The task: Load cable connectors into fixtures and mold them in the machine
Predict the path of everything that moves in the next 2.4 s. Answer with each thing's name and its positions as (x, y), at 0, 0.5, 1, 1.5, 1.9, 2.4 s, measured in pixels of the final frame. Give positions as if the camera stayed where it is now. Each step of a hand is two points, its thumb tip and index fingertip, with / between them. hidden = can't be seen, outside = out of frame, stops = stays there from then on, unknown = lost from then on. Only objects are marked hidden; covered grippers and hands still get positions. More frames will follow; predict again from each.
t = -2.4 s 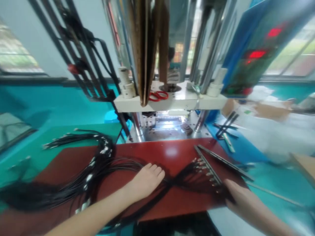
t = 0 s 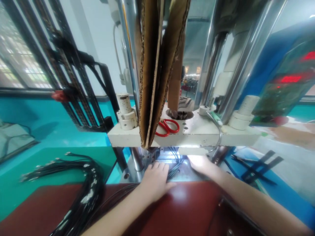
bunch of black cables with connectors: (130, 189) (159, 178) (159, 178) (159, 179) (160, 179) (157, 178)
left hand: (174, 179)/(169, 169) (168, 158)/(171, 154) (166, 157)/(174, 152) (166, 159)/(176, 149) stops

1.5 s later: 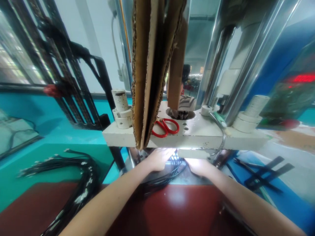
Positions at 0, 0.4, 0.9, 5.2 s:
left hand: (165, 160)/(176, 150) (166, 159)/(174, 150) (166, 158)/(175, 148) (163, 154)/(167, 148)

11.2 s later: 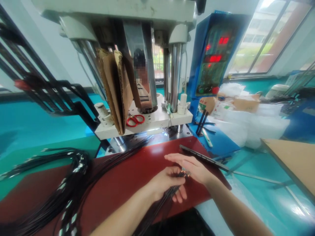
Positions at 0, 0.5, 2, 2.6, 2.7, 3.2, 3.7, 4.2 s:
metal fixture bar: (204, 158) (204, 158) (198, 158) (197, 160) (197, 160) (198, 162) (199, 164) (186, 162)
bunch of black cables with connectors: (167, 195) (165, 199) (160, 199) (161, 200) (162, 200) (164, 201) (161, 204) (160, 204)
left hand: (188, 179)/(186, 178) (185, 173)/(184, 178) (180, 170)/(178, 173) (179, 170)/(178, 174) (180, 171)/(178, 175) (183, 172)/(180, 176) (182, 173)/(178, 175) (183, 172)/(180, 178)
right hand: (180, 162)/(169, 159) (184, 164)/(177, 155) (208, 163)/(211, 163) (218, 170)/(211, 163) (220, 172)/(213, 163) (226, 175)/(214, 164) (218, 174)/(213, 171) (190, 164)/(186, 173)

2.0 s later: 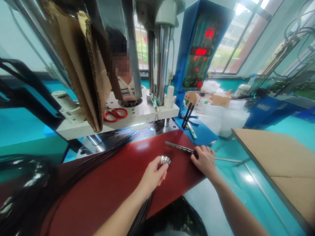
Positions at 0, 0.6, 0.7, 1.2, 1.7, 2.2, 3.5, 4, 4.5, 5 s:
metal fixture bar: (185, 149) (184, 151) (185, 151) (186, 153) (187, 155) (176, 154) (172, 155) (164, 154) stops
bunch of black cables with connectors: (149, 195) (150, 196) (151, 196) (153, 197) (151, 200) (149, 201) (149, 201) (147, 205) (146, 204) (148, 202)
right hand: (194, 153)/(196, 153) (202, 158)/(196, 153) (204, 159)/(197, 153) (208, 161)/(199, 153) (202, 162)/(197, 159) (178, 157)/(175, 165) (176, 159)/(171, 152) (171, 162)/(166, 155) stops

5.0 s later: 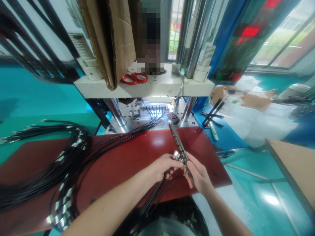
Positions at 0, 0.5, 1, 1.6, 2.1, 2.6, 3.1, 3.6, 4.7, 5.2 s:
bunch of black cables with connectors: (158, 190) (157, 191) (156, 191) (154, 187) (155, 186) (155, 188) (156, 191) (153, 186) (152, 189) (152, 189)
left hand: (184, 165)/(178, 166) (183, 166)/(179, 165) (184, 164)/(178, 163) (168, 149)/(167, 154) (169, 151)/(173, 158) (178, 157)/(175, 160) (178, 156)/(178, 159) (166, 150)/(170, 154) (170, 151)/(168, 156) (169, 149)/(164, 154)
right hand: (188, 160)/(184, 152) (187, 160)/(182, 153) (185, 160)/(180, 152) (187, 160)/(182, 152) (187, 161)/(182, 153) (187, 160)/(183, 152) (184, 161)/(180, 152) (186, 161)/(182, 153) (181, 162)/(177, 154) (185, 161)/(180, 154)

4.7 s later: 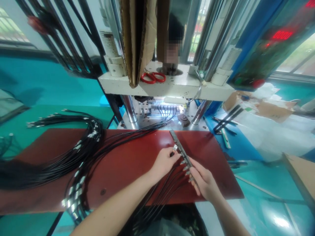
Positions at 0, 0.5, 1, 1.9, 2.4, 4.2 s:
metal fixture bar: (184, 155) (187, 158) (183, 158) (183, 159) (181, 157) (172, 145)
left hand: (180, 154)/(177, 159) (179, 152)/(174, 156) (178, 151)/(173, 155) (175, 148)/(170, 153) (167, 136)/(164, 134) (153, 131)/(156, 129)

